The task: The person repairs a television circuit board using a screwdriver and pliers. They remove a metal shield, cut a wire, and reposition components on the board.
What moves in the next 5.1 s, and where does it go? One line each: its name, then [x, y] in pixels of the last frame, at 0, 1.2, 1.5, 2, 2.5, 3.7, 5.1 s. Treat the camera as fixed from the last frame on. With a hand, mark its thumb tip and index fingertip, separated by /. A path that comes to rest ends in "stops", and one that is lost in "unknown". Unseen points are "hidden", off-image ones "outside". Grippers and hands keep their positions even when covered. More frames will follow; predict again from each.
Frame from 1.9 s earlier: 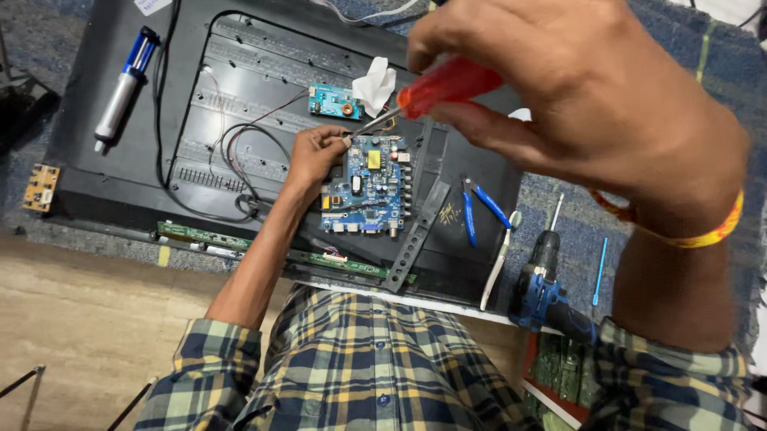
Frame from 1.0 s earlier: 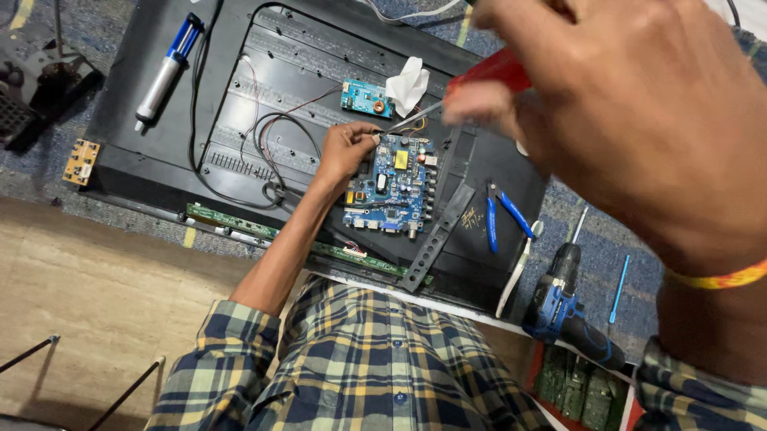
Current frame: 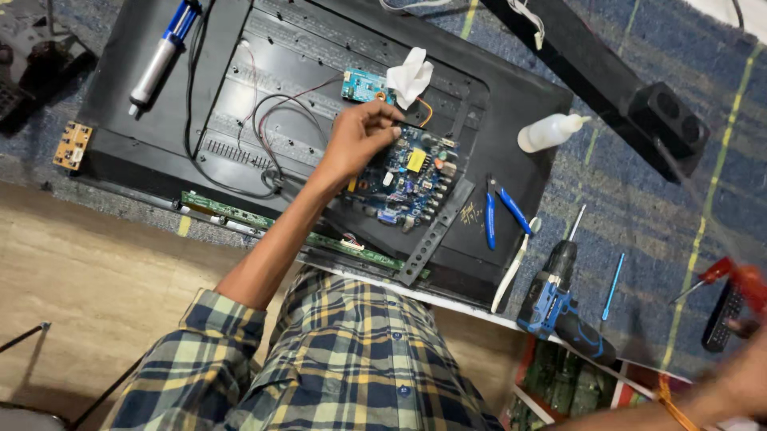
blue main circuit board: [407, 177] [467, 169] [470, 130] [479, 104] [475, 89] [504, 79] [493, 56]
blue-handled cutting pliers: [497, 204] [566, 177] [571, 160] [528, 152] [519, 134] [531, 142] [515, 131]
left hand: [396, 133]/[400, 121] [450, 228]/[462, 215] [451, 197]/[460, 183] [464, 177]/[471, 161] [458, 167]/[467, 150] [499, 140]/[514, 154] [461, 99]/[500, 117]

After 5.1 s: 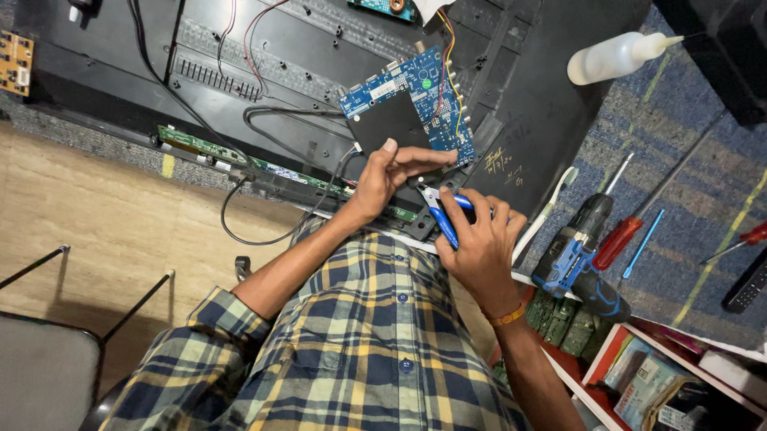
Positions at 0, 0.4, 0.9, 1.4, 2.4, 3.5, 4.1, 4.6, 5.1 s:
blue main circuit board: [409, 115] [403, 114] [395, 116] [412, 102] [390, 117] [382, 55] [402, 99] [404, 110] [408, 112]
blue-handled cutting pliers: [445, 210] [447, 195] [437, 201] [501, 207] [516, 201] stops
black bracket strip with round holes: [461, 176] [461, 176] [461, 176] [461, 176] [461, 176] [461, 176] [461, 176] [461, 176] [437, 192]
left hand: [391, 139]/[446, 159] [388, 136]/[440, 158] [387, 140]/[433, 157] [410, 185]/[416, 152] [376, 204]/[374, 191] outside [394, 41]/[379, 41] [369, 56]/[359, 43] [376, 188]/[388, 149]
right hand: [445, 232]/[444, 191] [450, 222]/[436, 182] [439, 222]/[431, 184] [488, 213]/[506, 176] [421, 201]/[410, 198] [383, 208]/[386, 199] [509, 173]/[514, 174] [461, 195]/[461, 179] [417, 215]/[456, 192]

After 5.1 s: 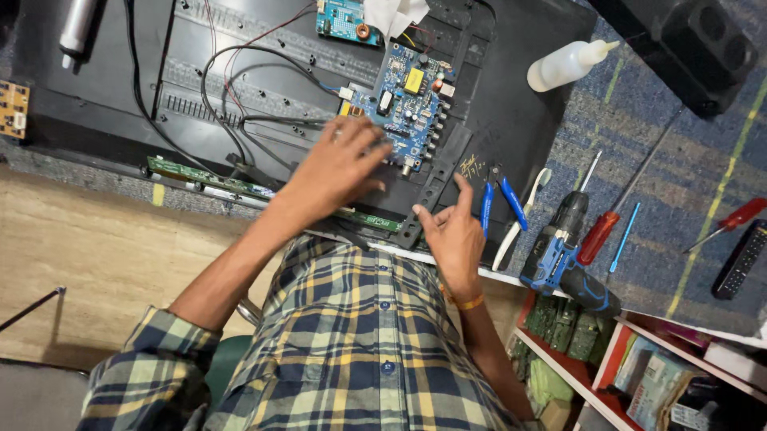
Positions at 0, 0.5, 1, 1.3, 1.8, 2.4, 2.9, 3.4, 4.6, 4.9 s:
blue main circuit board: [401, 108] [412, 106] [411, 107] [411, 110] [411, 107] [404, 103] [405, 101] [408, 97] [405, 82] [405, 82]
black bracket strip with round holes: [436, 186] [488, 153] [466, 108] [465, 102] [462, 85] [454, 81] [455, 85] [459, 82] [458, 71] [458, 71]
black bracket strip with port cutouts: [342, 232] [342, 232] [342, 232] [342, 232] [342, 232] [342, 232] [342, 232] [342, 232] [311, 112] [342, 100]
left hand: [377, 184]/[386, 144] [414, 177]/[421, 151] [419, 177]/[431, 153] [418, 179]/[430, 158] [419, 177]/[438, 153] [415, 170]/[428, 150] [408, 163]/[425, 147] [405, 155]/[421, 130] [293, 138]/[292, 105] [302, 132]/[307, 110]
right hand: [418, 210]/[454, 185] [488, 165]/[493, 148] [467, 138]/[469, 111] [463, 130]/[467, 101] [437, 143]/[460, 105] [439, 134]/[456, 105] [439, 132]/[453, 106] [442, 122]/[451, 106] [387, 170]/[388, 155] [404, 161]/[407, 150]

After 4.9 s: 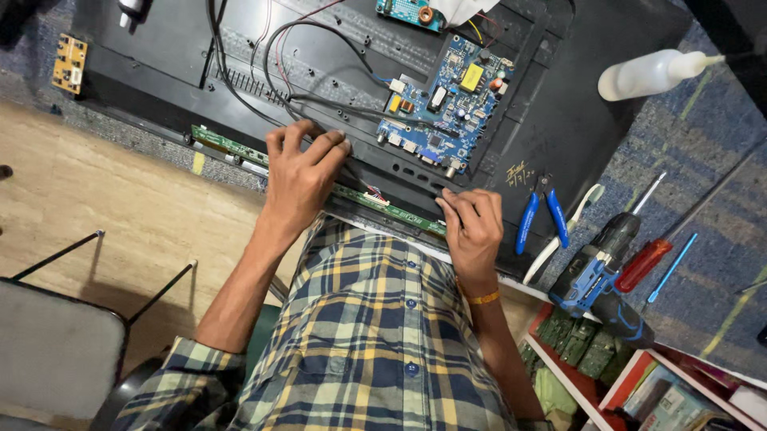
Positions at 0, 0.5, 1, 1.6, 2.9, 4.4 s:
black bracket strip with round holes: [508, 98] [508, 98] [508, 98] [508, 98] [506, 71] [511, 69]
black bracket strip with port cutouts: [386, 164] [386, 145] [388, 132] [410, 125] [422, 120] [430, 122]
left hand: [339, 159]/[346, 139] [339, 123]/[342, 104] [344, 102]/[346, 77] [382, 101]/[396, 62] [401, 109]/[417, 88] [415, 107]/[420, 89]
right hand: [440, 201]/[445, 191] [445, 171]/[451, 162] [449, 149]/[455, 138] [453, 130]/[461, 117] [511, 118]/[523, 95] [497, 103]/[515, 81]

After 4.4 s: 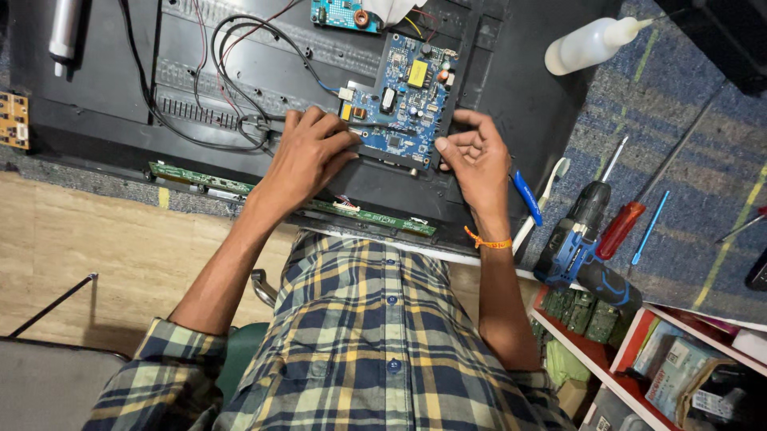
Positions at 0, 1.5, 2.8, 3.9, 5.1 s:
blue main circuit board: [404, 104] [414, 76] [403, 94] [392, 96] [396, 96]
black bracket strip with round holes: [457, 90] [454, 58] [447, 73] stops
left hand: [354, 158]/[356, 141] [415, 52]/[428, 20] [409, 97]/[428, 33] [403, 111]/[424, 48] [407, 118]/[427, 52]
right hand: [438, 139]/[454, 114] [437, 97]/[455, 65] [430, 112]/[449, 80] [437, 116]/[445, 96] [447, 95]/[462, 71]

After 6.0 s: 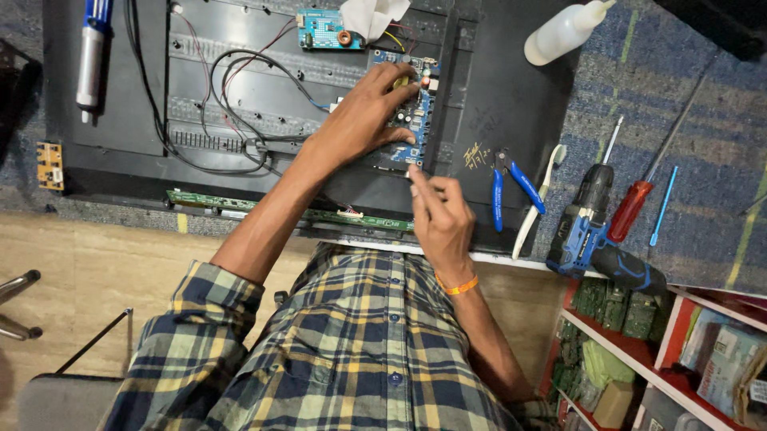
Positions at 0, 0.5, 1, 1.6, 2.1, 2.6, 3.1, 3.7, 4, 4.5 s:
long red-handled screwdriver: [640, 190] [640, 190] [640, 190] [640, 190] [674, 188] outside outside [512, 231] [464, 244] [459, 236]
blue main circuit board: [395, 114] [397, 110] [383, 96] [374, 100] stops
black bracket strip with port cutouts: [374, 170] [363, 164] [336, 144] stops
left hand: [410, 142]/[420, 83] [407, 141]/[415, 84] [400, 113]/[414, 53] [475, 143]/[479, 127] [519, 146]/[523, 137] [530, 127]/[522, 123] [439, 148]/[447, 152] [283, 122]/[301, 130] [252, 130]/[270, 139] [274, 114]/[282, 144]
right hand: [413, 189]/[411, 166] [371, 191]/[365, 161] [419, 176]/[413, 158] [656, 170]/[668, 144] [690, 157]/[697, 143] outside [696, 243]/[718, 244] [434, 182]/[456, 191] [390, 194]/[421, 189] [339, 180]/[370, 165]

